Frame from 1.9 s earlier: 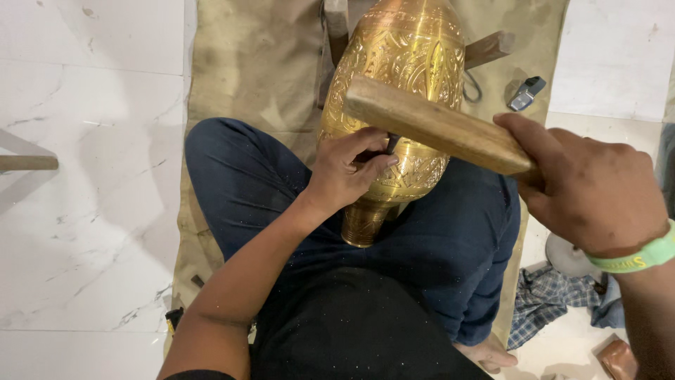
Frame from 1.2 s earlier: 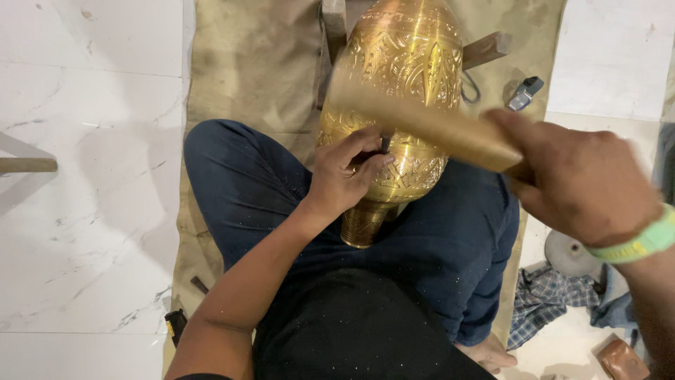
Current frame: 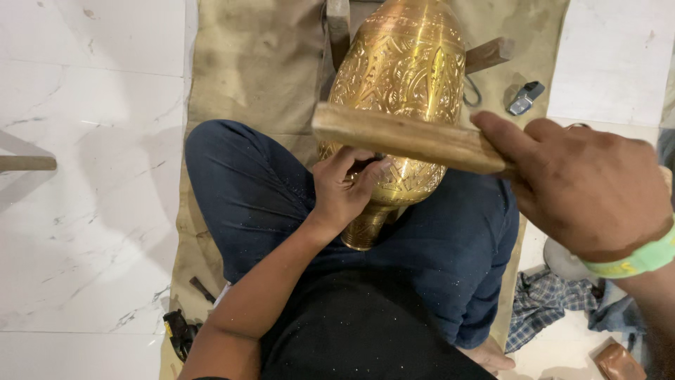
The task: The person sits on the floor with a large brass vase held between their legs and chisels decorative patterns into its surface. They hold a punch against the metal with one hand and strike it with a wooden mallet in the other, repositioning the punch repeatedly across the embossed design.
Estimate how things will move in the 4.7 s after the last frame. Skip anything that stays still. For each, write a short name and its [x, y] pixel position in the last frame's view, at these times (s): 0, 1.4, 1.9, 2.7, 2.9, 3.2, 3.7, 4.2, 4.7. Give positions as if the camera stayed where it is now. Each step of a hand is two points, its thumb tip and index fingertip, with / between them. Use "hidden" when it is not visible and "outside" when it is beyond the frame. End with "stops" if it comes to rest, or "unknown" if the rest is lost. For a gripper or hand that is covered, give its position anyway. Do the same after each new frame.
wooden mallet stick: [464, 148] [444, 140] [434, 144] [417, 134] [422, 132] [472, 150] [537, 93] [410, 127] [466, 151]
dark metal punch: [371, 158] [367, 156] [363, 158] [360, 156] [358, 154] [364, 160] [350, 159] [355, 161] [360, 173]
left hand: [387, 160]/[377, 149] [378, 163]/[366, 148] [376, 166]/[362, 155] [373, 165]/[359, 149] [374, 166]/[358, 147] [373, 165]/[357, 152] [370, 172]/[354, 158] [372, 170]/[357, 154] [378, 172]/[362, 164]
right hand: [500, 165]/[480, 113] [487, 162]/[464, 102] [494, 157]/[475, 114] [468, 158]/[443, 98] [485, 160]/[462, 102] [497, 157]/[474, 117] [462, 181]/[496, 151] [451, 159]/[428, 87] [479, 155]/[440, 107]

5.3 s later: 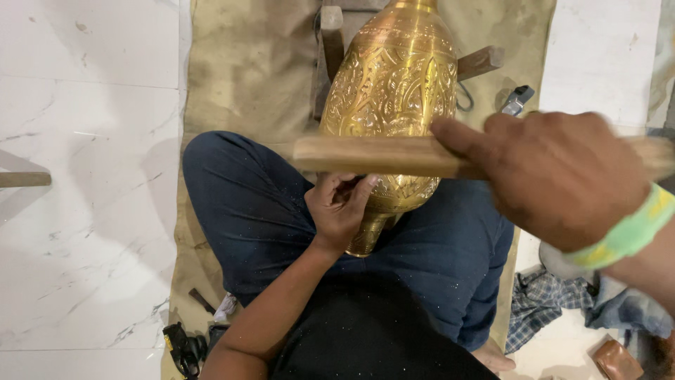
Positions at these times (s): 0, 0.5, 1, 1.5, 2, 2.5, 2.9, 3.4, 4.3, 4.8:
wooden mallet stick: [464, 156] [445, 150] [409, 148] [462, 152] [400, 147] [467, 155] [468, 160] [405, 151] [452, 166] [505, 155]
dark metal punch: [356, 177] [358, 172] [356, 172] [358, 173] [356, 174] [355, 175] [353, 182] [353, 178] [369, 166] [378, 160]
left hand: [371, 178]/[358, 167] [371, 177]/[358, 174] [370, 178]/[357, 174] [369, 176]/[356, 169] [369, 177]/[354, 178] [367, 178]/[352, 170] [369, 176]/[352, 176] [367, 174]/[351, 178] [363, 179]/[349, 173] [380, 181]/[383, 154]
right hand: [479, 163]/[444, 117] [463, 155]/[426, 107] [473, 160]/[450, 133] [471, 155]/[439, 116] [452, 158]/[416, 110] [476, 159]/[439, 120] [472, 165]/[428, 123] [454, 165]/[420, 118] [465, 168]/[420, 123] [454, 208]/[489, 184]

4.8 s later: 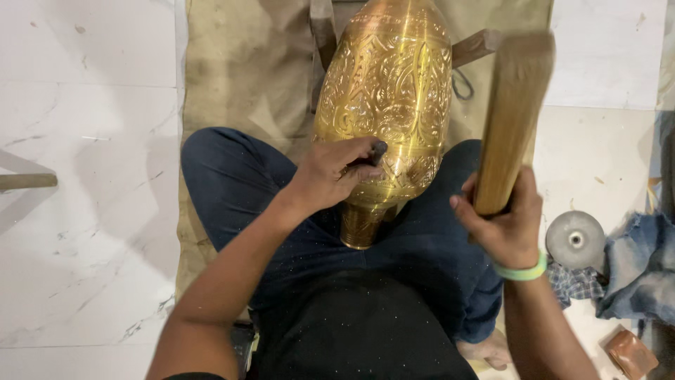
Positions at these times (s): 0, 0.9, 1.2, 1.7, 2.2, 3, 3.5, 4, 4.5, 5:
wooden mallet stick: [506, 142] [498, 159] [464, 188] [463, 180] [456, 163] [485, 162] [466, 164] [551, 164] [515, 173] [497, 172]
dark metal punch: [377, 152] [376, 153] [371, 161] [340, 146] [343, 165] [362, 166] [361, 170] [340, 139] [381, 160] [380, 161]
left hand: [379, 173]/[381, 146] [374, 171]/[375, 147] [368, 174]/[378, 148] [363, 162]/[352, 151] [365, 169]/[341, 153] [373, 169]/[361, 163] [374, 173]/[364, 164] [362, 158]/[350, 142] [379, 178]/[380, 157] [380, 176]/[381, 157]
right hand: [455, 198]/[490, 173] [489, 210]/[504, 152] [482, 230]/[488, 173] [483, 216]/[489, 154] [488, 187]/[474, 122] [519, 181]/[487, 126] [514, 195]/[482, 127] [494, 215]/[533, 178] [466, 211]/[509, 186] [492, 205]/[523, 154]

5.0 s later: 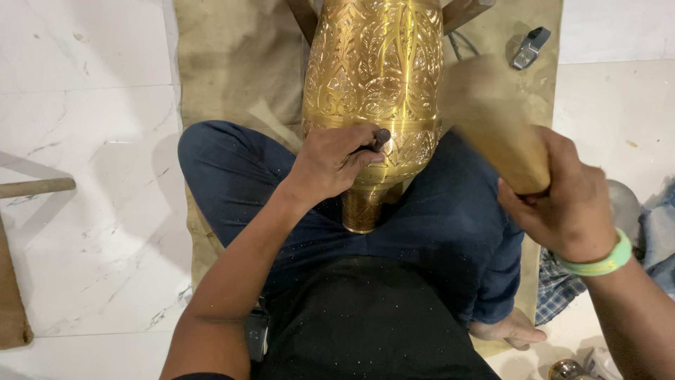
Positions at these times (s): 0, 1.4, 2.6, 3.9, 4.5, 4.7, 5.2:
wooden mallet stick: [506, 142] [484, 164] [564, 167] [434, 113] [479, 133] [485, 130] [462, 114]
dark metal punch: [380, 140] [385, 142] [394, 143] [350, 147] [352, 157] [355, 155] [359, 147]
left hand: [381, 156]/[380, 136] [382, 153]/[388, 130] [386, 157]/[394, 133] [368, 155]/[354, 143] stops
right hand: [503, 179]/[533, 120] [517, 207]/[508, 147] [497, 189]/[513, 164] [473, 141]/[446, 71] [513, 139]/[483, 95] [526, 145]/[496, 94] [493, 154]/[465, 72]

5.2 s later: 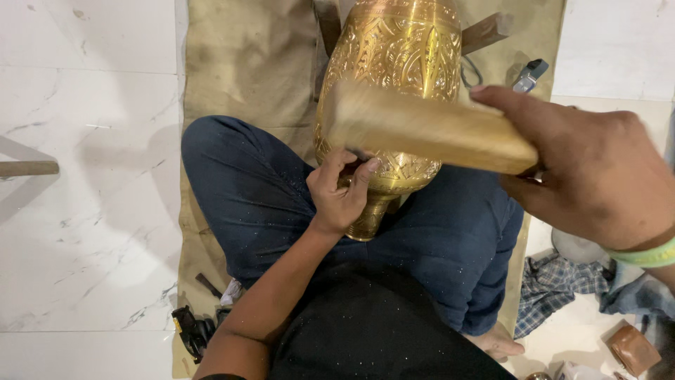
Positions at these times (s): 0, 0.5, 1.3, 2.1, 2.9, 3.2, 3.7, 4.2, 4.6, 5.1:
wooden mallet stick: [469, 135] [476, 131] [583, 107] [476, 147] [489, 163] [506, 142] [547, 146] [528, 153] [518, 231] [570, 181]
dark metal punch: [362, 156] [343, 145] [363, 150] [367, 145] [371, 152] [368, 144] [382, 147] [330, 136] [283, 151] [378, 124]
left hand: [375, 162]/[361, 153] [365, 157]/[352, 148] [376, 161]/[365, 138] [378, 158]/[369, 140] [382, 158]/[374, 136] [381, 159]/[371, 139] [386, 163]/[379, 139] [349, 149]/[339, 128] [297, 153]/[287, 134] [381, 148]/[379, 114]
right hand: [495, 175]/[477, 96] [511, 161]/[508, 106] [489, 163]/[509, 131] [511, 181]/[499, 123] [516, 188]/[504, 125] [501, 183]/[519, 113] [509, 181]/[537, 125] [510, 186]/[544, 135] [510, 210]/[523, 208] [508, 196]/[542, 179]

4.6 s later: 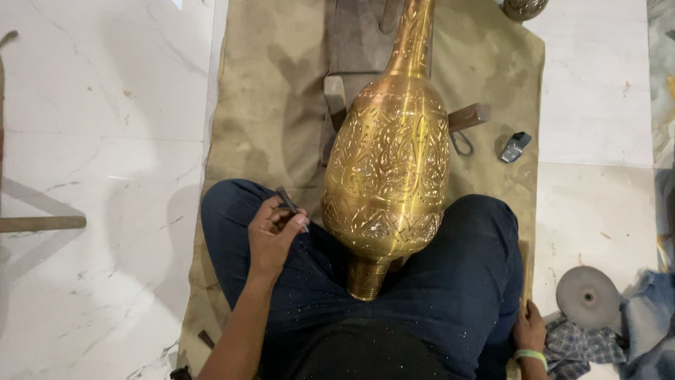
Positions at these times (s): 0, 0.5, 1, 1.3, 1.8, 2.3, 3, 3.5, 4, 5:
wooden mallet stick: [524, 290] [567, 241] [490, 193] [460, 164] [492, 196] [463, 210] [482, 221] [487, 225] [472, 208] [481, 242]
dark metal punch: [292, 208] [381, 185] [390, 188] [369, 185] [368, 191] [342, 180] [305, 163] [377, 198] [372, 205] hidden
left hand: [305, 210]/[296, 192] [384, 207]/[381, 176] [385, 208]/[387, 186] [378, 201]/[369, 179] [380, 199]/[372, 180] [355, 131]/[362, 129] [321, 168]/[326, 162] [381, 217]/[377, 193] [379, 219]/[373, 198] [355, 227]/[346, 220]
right hand: [514, 267]/[527, 266] [509, 255]/[540, 238] [483, 225]/[497, 187] [495, 208]/[477, 155] [486, 211]/[468, 151] [422, 225]/[448, 175] [445, 232]/[474, 188] [448, 254]/[477, 230] [494, 249]/[483, 183] [493, 261]/[465, 194]

